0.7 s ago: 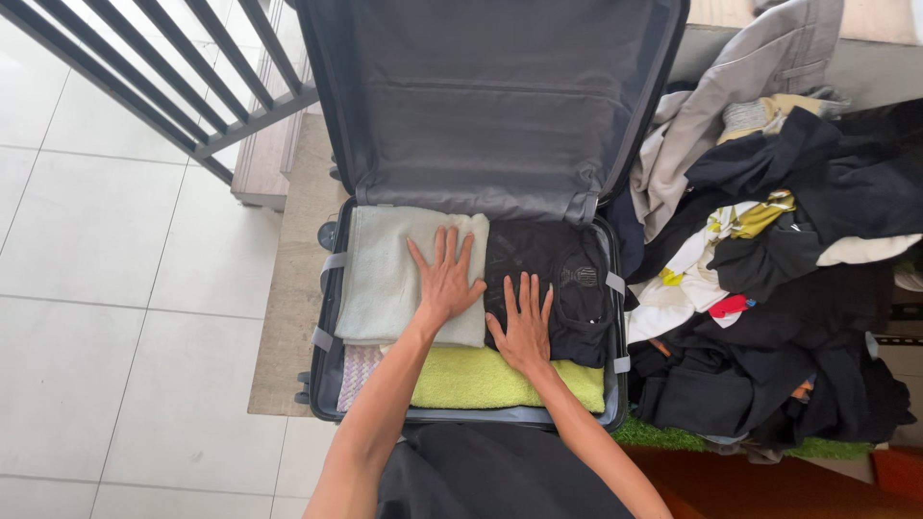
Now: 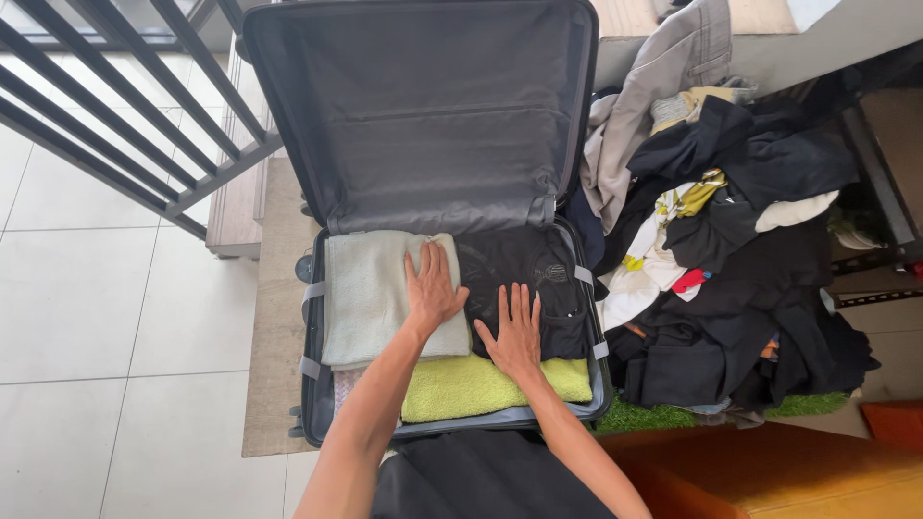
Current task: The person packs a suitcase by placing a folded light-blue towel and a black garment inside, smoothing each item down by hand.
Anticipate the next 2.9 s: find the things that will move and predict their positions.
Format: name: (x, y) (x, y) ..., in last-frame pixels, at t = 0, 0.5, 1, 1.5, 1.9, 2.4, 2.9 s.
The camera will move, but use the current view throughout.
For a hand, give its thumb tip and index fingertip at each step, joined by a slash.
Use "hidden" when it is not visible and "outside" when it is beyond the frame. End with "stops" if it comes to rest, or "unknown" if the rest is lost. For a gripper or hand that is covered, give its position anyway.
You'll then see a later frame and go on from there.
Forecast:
left hand: (461, 291)/(435, 246) (462, 284)/(452, 253) (492, 325)/(468, 284) (474, 323)/(475, 284) (503, 320)/(475, 278) (515, 271)/(508, 237) (522, 269)/(510, 235)
right hand: (477, 323)/(504, 287) (535, 302)/(549, 275) (539, 305)/(554, 278) (549, 300)/(555, 280) (542, 297)/(559, 269) (531, 263)/(543, 229) (534, 262)/(547, 229)

